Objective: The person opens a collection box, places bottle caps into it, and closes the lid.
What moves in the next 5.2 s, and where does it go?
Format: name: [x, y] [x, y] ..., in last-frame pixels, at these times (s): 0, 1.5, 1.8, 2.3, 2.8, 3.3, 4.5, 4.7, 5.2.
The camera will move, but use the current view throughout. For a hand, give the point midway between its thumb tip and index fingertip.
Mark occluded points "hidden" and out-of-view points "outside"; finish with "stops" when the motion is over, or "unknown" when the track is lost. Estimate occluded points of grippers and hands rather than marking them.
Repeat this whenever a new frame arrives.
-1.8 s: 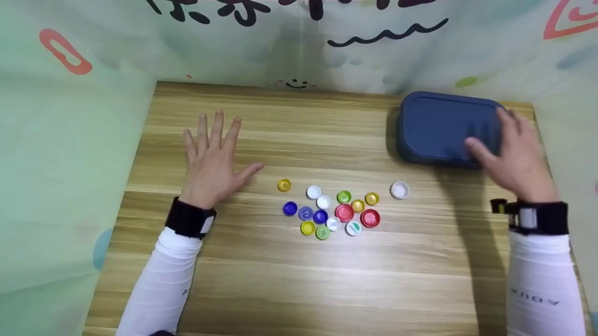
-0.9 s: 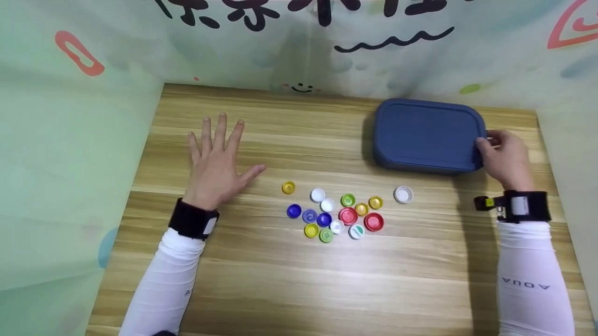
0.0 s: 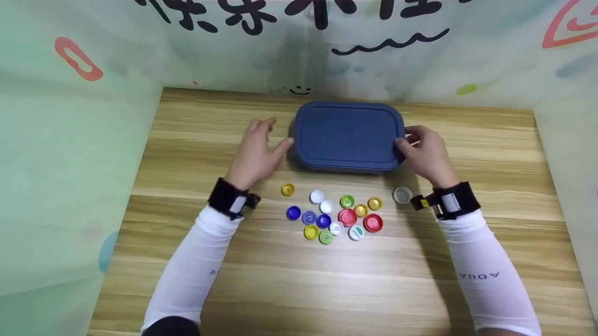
dark blue lid: [349, 135] [346, 135] [348, 133] [348, 128] [386, 120] [466, 123] [477, 154] [475, 154] [470, 155]
left hand: [282, 122] [294, 127] [294, 126] [293, 120] [307, 113] [279, 120] unknown
right hand: [398, 129] [395, 128] [397, 125] [399, 122] [443, 117] [521, 131] [524, 160] [518, 163] [523, 164]

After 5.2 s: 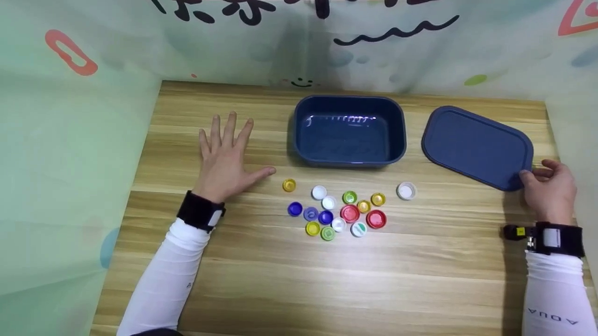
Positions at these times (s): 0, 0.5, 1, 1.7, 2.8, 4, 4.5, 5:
large white bottle cap: [406, 190] [406, 190] [406, 190] [408, 192] [358, 134] hidden [340, 122] [340, 122]
left hand: [261, 139] [265, 141] [328, 170] [398, 182] [352, 128] [346, 125] [319, 173] [309, 185]
right hand: [533, 157] [474, 152] [421, 173] [407, 188] [358, 132] [344, 129] [329, 176] [319, 187]

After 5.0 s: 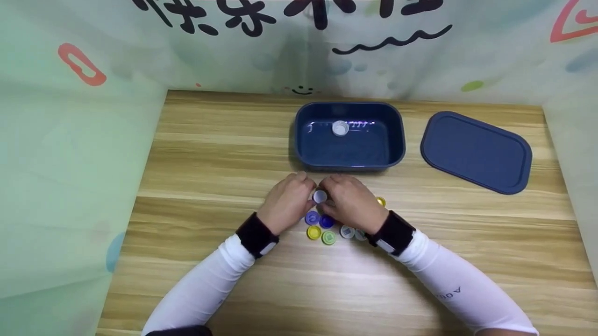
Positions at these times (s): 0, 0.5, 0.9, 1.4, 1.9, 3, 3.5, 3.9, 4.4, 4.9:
white bottle cap: [320, 196] [321, 194] [325, 168] [325, 130] [322, 128] stops
golden yellow bottle cap: [290, 190] [290, 190] [290, 190] [290, 190] [290, 190] [290, 190] [292, 190] [295, 180] [316, 150] [322, 138]
left hand: [310, 189] [311, 188] [318, 162] [320, 125] [322, 119] [283, 174] [288, 187] [292, 176] [311, 146] [316, 134]
right hand: [320, 191] [318, 190] [323, 164] [324, 125] [328, 122] [295, 183] [294, 186] [297, 175] [314, 146] [324, 136]

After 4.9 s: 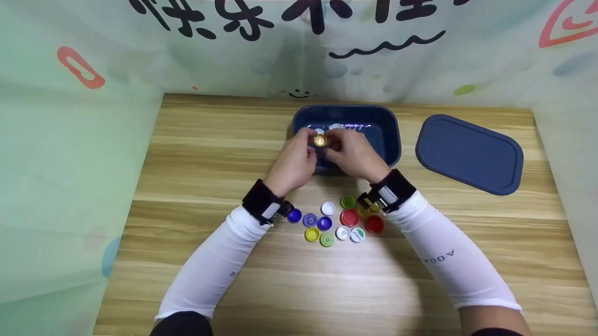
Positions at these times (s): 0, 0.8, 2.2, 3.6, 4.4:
dark blue bottle cap: [294, 216] [294, 216] [294, 214] [337, 139] [347, 149]
left hand: [313, 136] [309, 146] [291, 208] [331, 135] [331, 141]
right hand: [321, 139] [317, 150] [295, 208] [339, 134] [339, 146]

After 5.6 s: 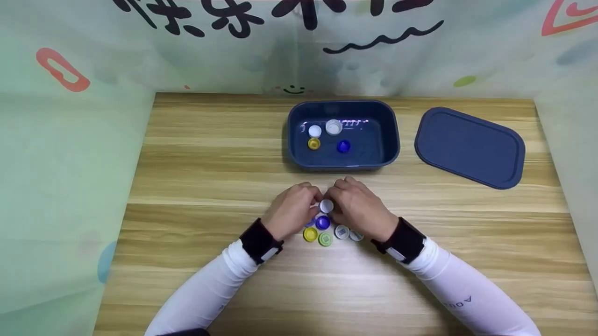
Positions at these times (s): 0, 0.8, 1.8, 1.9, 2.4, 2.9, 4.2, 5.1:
white bottle cap: [326, 205] [332, 167] [329, 142] stops
light blue bottle cap: [309, 221] [309, 221] [309, 221] [309, 221] [309, 221] [309, 221] [309, 215] [347, 150]
left hand: [319, 198] [326, 161] [326, 132] [325, 131] [327, 150] [306, 193] [305, 205] [339, 143]
right hand: [328, 202] [331, 164] [337, 131] [339, 129] [333, 148] [315, 198] [310, 210] [347, 143]

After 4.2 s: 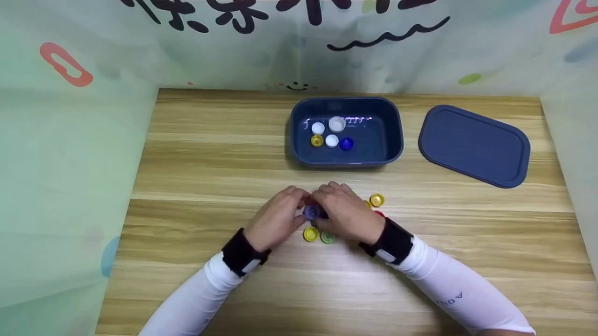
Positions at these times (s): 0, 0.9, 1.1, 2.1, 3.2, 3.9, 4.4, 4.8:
light blue bottle cap: [311, 212] [351, 146] [359, 135] [360, 128] stops
green bottle cap: [349, 198] [349, 198] [349, 198] [349, 198] [348, 198] [351, 194] [365, 169] [377, 145]
left hand: [307, 201] [343, 140] [352, 130] [355, 124] [343, 189] [346, 187] [358, 163] [369, 139]
right hand: [312, 207] [350, 140] [358, 128] [369, 127] [352, 191] [353, 188] [366, 165] [379, 140]

